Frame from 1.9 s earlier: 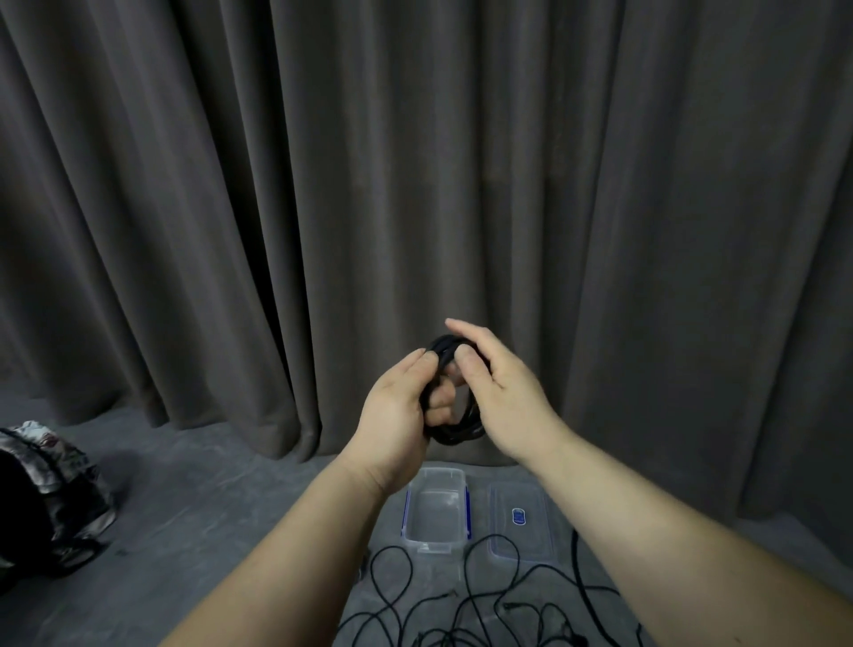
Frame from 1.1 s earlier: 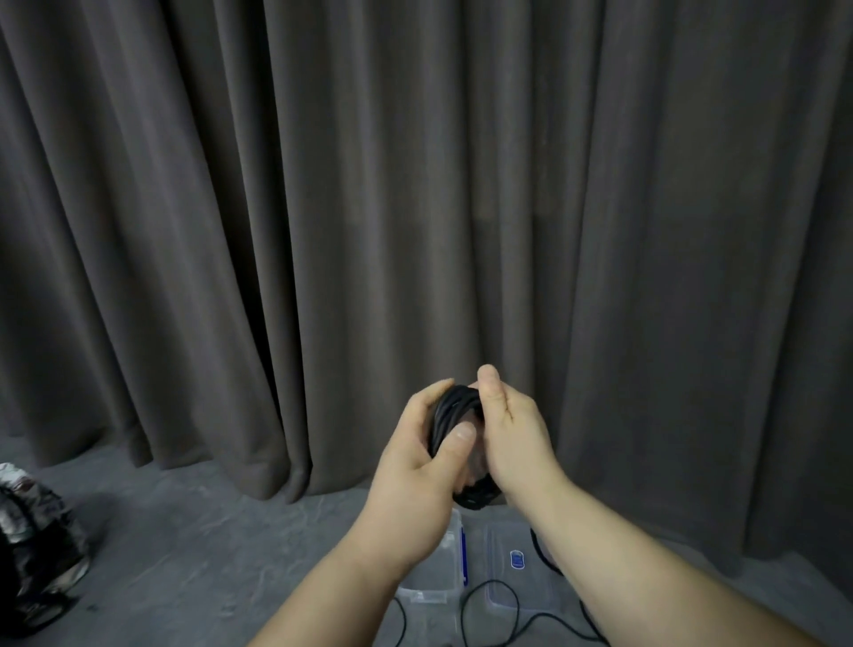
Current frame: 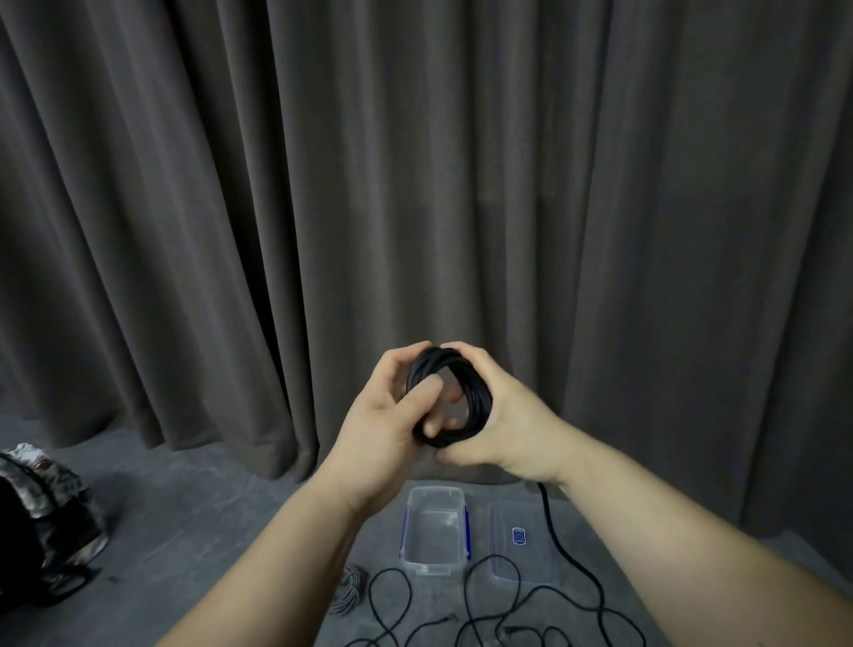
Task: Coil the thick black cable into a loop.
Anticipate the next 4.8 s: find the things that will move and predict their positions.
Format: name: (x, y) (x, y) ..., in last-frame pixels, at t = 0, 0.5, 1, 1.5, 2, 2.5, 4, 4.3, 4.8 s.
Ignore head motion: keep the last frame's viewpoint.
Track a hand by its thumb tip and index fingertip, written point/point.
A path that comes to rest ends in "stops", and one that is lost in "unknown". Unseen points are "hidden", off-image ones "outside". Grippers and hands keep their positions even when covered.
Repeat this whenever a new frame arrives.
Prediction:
thick black cable: (448, 396) (355, 363) (378, 379) (445, 406) (441, 396) (445, 395) (363, 366) (393, 381) (437, 409)
left hand: (441, 383)/(442, 350) (333, 337)/(325, 322) (371, 357)/(364, 334) (423, 359)/(430, 356) (430, 361)/(420, 348) (434, 350)/(437, 347) (358, 335)/(344, 316) (391, 353)/(388, 335) (400, 356)/(422, 355)
right hand: (433, 458)/(433, 350) (515, 441)/(507, 432) (427, 442)/(399, 450) (434, 366)/(448, 364) (424, 436)/(446, 333) (417, 462)/(460, 320) (438, 438)/(421, 445) (411, 397)/(390, 396) (427, 395)/(444, 389)

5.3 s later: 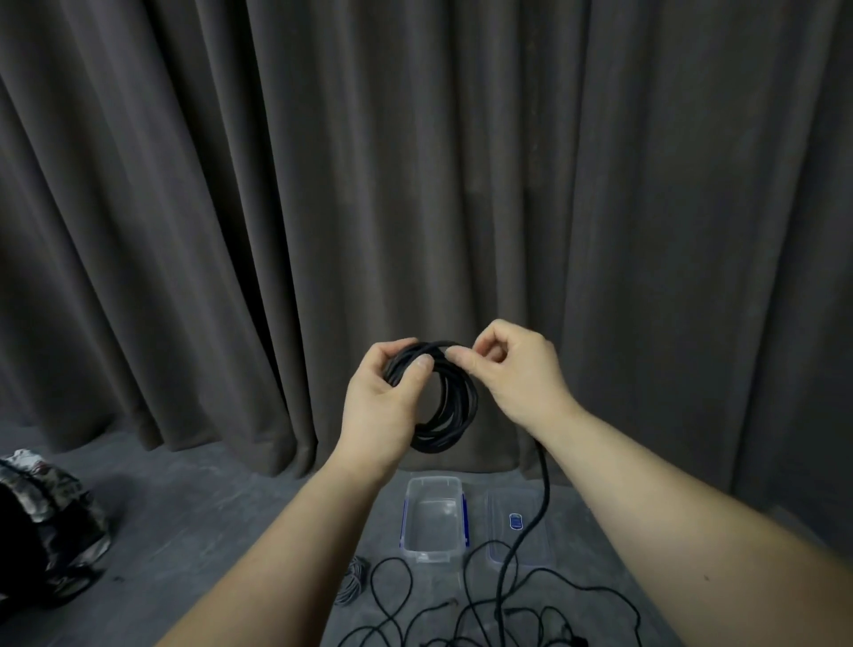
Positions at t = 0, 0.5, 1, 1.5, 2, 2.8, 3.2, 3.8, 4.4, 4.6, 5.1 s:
thick black cable: (433, 396) (423, 389) (435, 376) (425, 378) (429, 382) (312, 351) (345, 349) (341, 360) (418, 392) (418, 397) (430, 400)
left hand: (431, 353)/(421, 341) (400, 340)/(402, 338) (428, 347)/(439, 343) (413, 340)/(426, 336) (408, 340)/(432, 344) (265, 327)/(279, 336) (329, 319)/(323, 305) (329, 325)/(322, 311) (379, 352)/(406, 345) (376, 350)/(409, 346) (399, 345)/(416, 340)
right hand: (446, 348)/(472, 360) (406, 453)/(432, 325) (427, 436)/(435, 338) (411, 450)/(436, 315) (409, 447)/(427, 316) (473, 407)/(476, 413) (425, 430)/(375, 430) (407, 435)/(375, 449) (400, 369)/(405, 356) (403, 363)/(410, 356) (414, 349)/(431, 351)

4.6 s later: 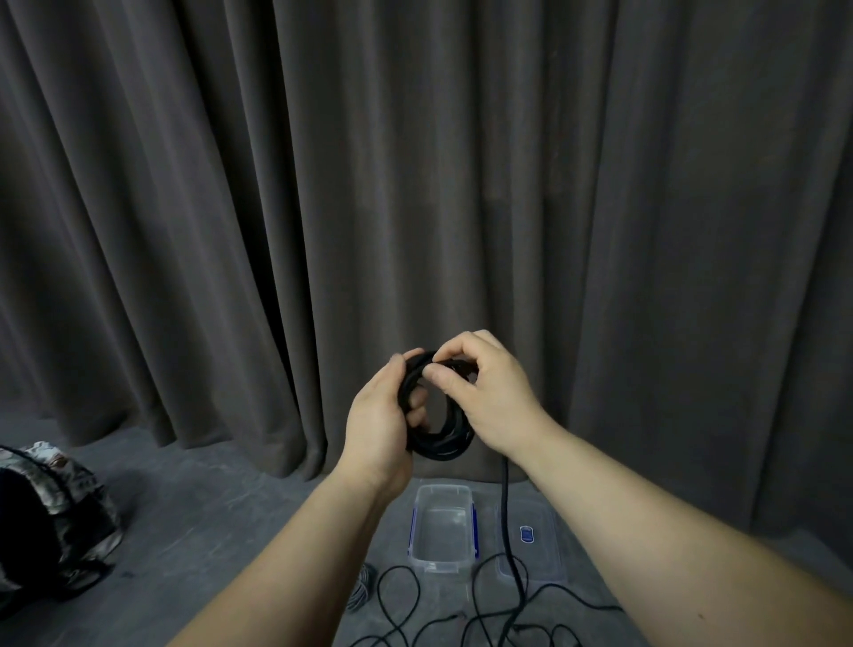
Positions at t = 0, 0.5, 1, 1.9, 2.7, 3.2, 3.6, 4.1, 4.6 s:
thick black cable: (439, 406) (451, 409) (446, 397) (444, 382) (442, 388) (446, 387) (361, 343) (379, 352) (434, 389)
left hand: (397, 356)/(430, 353) (421, 352)/(438, 347) (406, 342)/(429, 350) (448, 344)/(451, 333) (445, 362)/(455, 354) (426, 343)/(438, 333) (320, 303)/(325, 293) (363, 312)/(362, 293) (402, 338)/(423, 328)
right hand: (424, 370)/(431, 363) (436, 356)/(453, 359) (443, 404)/(451, 329) (417, 448)/(448, 313) (430, 446)/(439, 324) (429, 446)/(437, 321) (491, 433)/(479, 414) (411, 378)/(377, 376) (423, 360)/(437, 355)

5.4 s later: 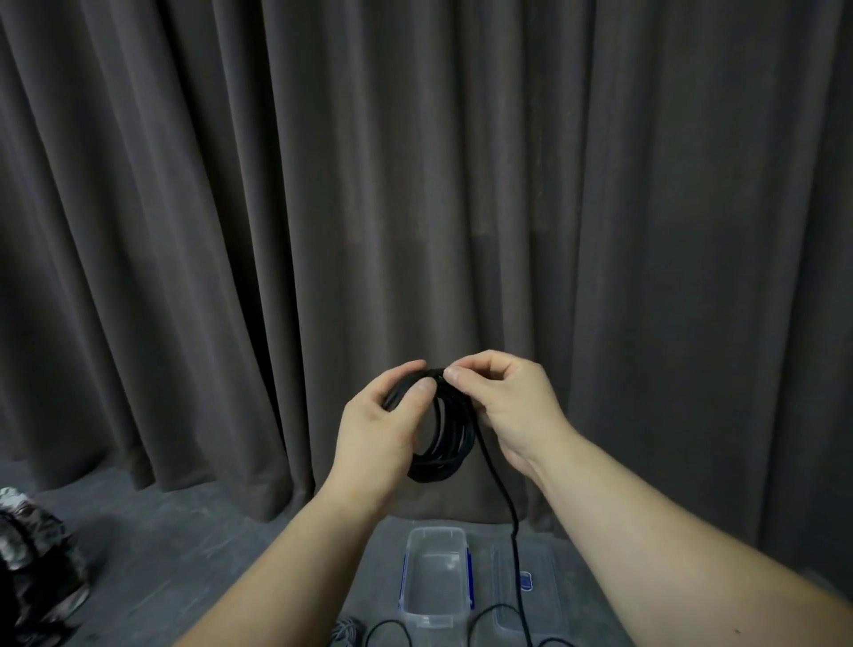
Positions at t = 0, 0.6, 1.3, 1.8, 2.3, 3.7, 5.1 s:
thick black cable: (435, 424) (425, 436) (365, 490) (413, 543) (440, 551) (440, 543) (431, 534)
left hand: (431, 376)/(429, 362) (393, 393)/(401, 382) (344, 462)/(342, 458) (401, 516)/(403, 508) (415, 513)/(433, 515) (430, 511)/(433, 503) (424, 508)/(426, 495)
right hand: (444, 372)/(446, 370) (439, 410)/(430, 381) (444, 523)/(427, 522) (422, 555)/(436, 542) (420, 540)/(446, 530) (452, 502)/(445, 502) (448, 495)/(429, 501)

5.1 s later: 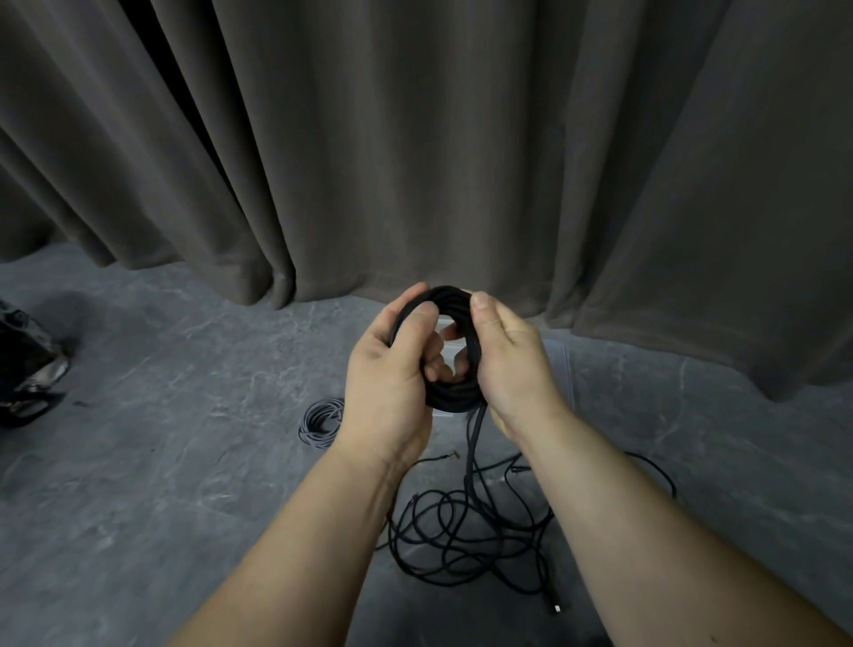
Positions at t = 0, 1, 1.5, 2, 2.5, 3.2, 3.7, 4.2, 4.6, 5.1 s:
thick black cable: (440, 348) (404, 344) (458, 369) (460, 372) (405, 337) (366, 342) (355, 342) (362, 353) (273, 276) hidden
left hand: (429, 307)/(435, 286) (405, 313)/(397, 283) (426, 312)/(449, 313) (435, 315)/(450, 307) (381, 306)/(380, 284) (363, 307)/(341, 282) (339, 303)/(317, 295) (343, 314)/(320, 308) (278, 220)/(233, 199) unknown
right hand: (475, 288)/(439, 295) (431, 361)/(408, 365) (435, 336)/(468, 323) (470, 311)/(460, 307) (485, 324)/(473, 288) (430, 398)/(404, 402) (510, 290)/(515, 291) (529, 277)/(520, 280) (493, 400)/(487, 412) unknown

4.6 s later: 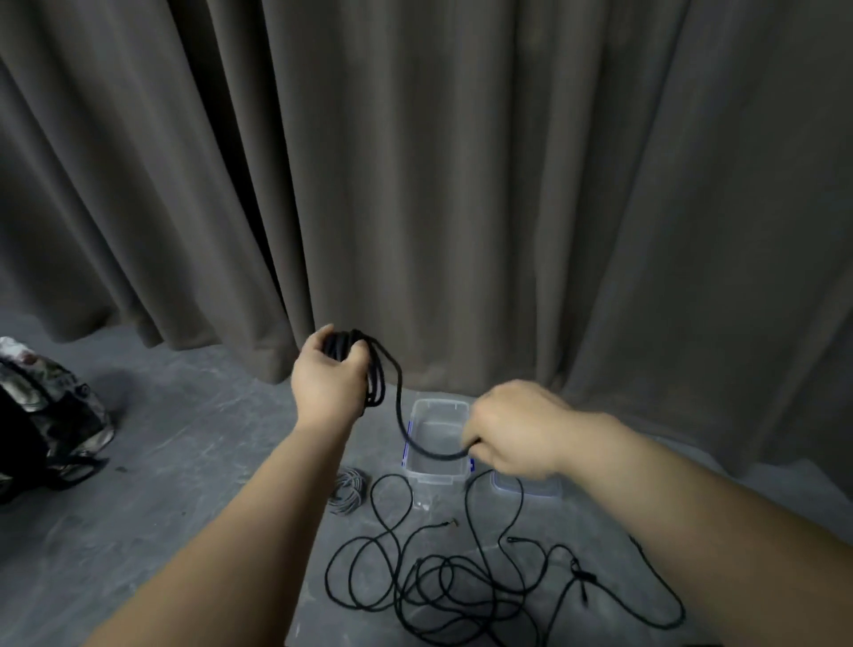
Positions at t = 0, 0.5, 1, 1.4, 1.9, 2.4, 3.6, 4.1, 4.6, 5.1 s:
thick black cable: (357, 365) (463, 360) (477, 376) (495, 374) (497, 377) (466, 366) (332, 311) (457, 376) (455, 405) (462, 360)
left hand: (360, 336)/(332, 323) (430, 283)/(444, 279) (488, 321)/(473, 286) (514, 325)/(495, 277) (514, 358)/(511, 284) (477, 322)/(473, 273) (332, 252)/(301, 222) (411, 272)/(441, 276) (479, 349)/(463, 303) (479, 307)/(450, 264)
right hand: (473, 435)/(470, 444) (469, 291)/(468, 296) (503, 295)/(516, 303) (520, 285)/(496, 332) (540, 283)/(504, 331) (493, 321)/(498, 240) (430, 394)/(370, 384) (402, 342)/(482, 331) (480, 305)/(479, 292) (487, 282)/(453, 256)

